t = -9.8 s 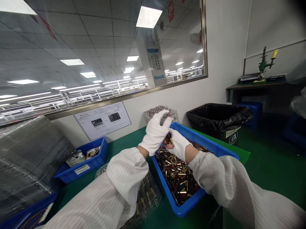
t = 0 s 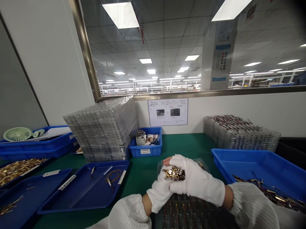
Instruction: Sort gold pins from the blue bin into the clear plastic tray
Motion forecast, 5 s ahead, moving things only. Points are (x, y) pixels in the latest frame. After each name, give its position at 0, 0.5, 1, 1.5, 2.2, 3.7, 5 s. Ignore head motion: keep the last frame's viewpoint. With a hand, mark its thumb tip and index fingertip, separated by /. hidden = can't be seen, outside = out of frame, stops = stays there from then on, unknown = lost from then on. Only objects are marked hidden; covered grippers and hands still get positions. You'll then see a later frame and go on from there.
bunch of gold pins: (175, 173) (173, 171) (172, 171) (173, 170) (179, 168) (181, 170) (176, 164)
left hand: (178, 178)/(178, 173) (178, 173)/(175, 160) unknown
right hand: (172, 189)/(165, 167) (172, 193)/(166, 161) (173, 192)/(167, 160) (172, 189)/(167, 159) (186, 145)/(174, 153) (183, 153)/(183, 156) (182, 151)/(178, 149)

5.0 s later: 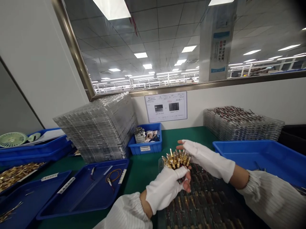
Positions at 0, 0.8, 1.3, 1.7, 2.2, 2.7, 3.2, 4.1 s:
bunch of gold pins: (176, 161) (185, 171) (180, 161) (166, 153) (169, 155) (168, 152) (151, 143) (149, 140)
left hand: (187, 168)/(190, 169) (197, 184)/(199, 179) (185, 166)/(186, 170) (174, 153)/(174, 161) (177, 156)/(177, 165) (178, 154)/(174, 159) (164, 145)/(164, 146) (159, 141)/(161, 144)
right hand: (182, 147)/(177, 145) (180, 160)/(173, 159) (189, 141)/(175, 145) (178, 159)/(176, 143) (177, 155)/(174, 145) (181, 151)/(180, 151) (188, 139)/(187, 138) (170, 173)/(169, 170)

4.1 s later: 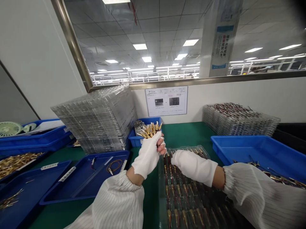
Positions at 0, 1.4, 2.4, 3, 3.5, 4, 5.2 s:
bunch of gold pins: (151, 131) (171, 145) (164, 139) (165, 139) (166, 140) (165, 140) (167, 145)
left hand: (161, 132)/(162, 136) (180, 148)/(177, 153) (176, 142)/(173, 149) (176, 142)/(175, 148) (176, 143)/(176, 150) (175, 143)/(176, 150) (177, 144)/(173, 150)
right hand: (170, 163)/(168, 161) (178, 147)/(177, 144) (183, 159)/(180, 156) (186, 157)/(181, 153) (195, 161)/(189, 164) (200, 167)/(196, 168) (180, 152)/(178, 134)

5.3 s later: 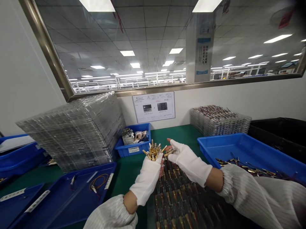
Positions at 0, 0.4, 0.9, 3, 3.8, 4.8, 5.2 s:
left hand: (164, 151)/(160, 156) (163, 151)/(160, 156) (165, 156)/(162, 154) (170, 159)/(169, 164) (170, 157)/(174, 163) (161, 151)/(161, 158) (167, 156)/(165, 159)
right hand: (168, 157)/(167, 139) (168, 150)/(166, 143) (168, 153)/(164, 146) unknown

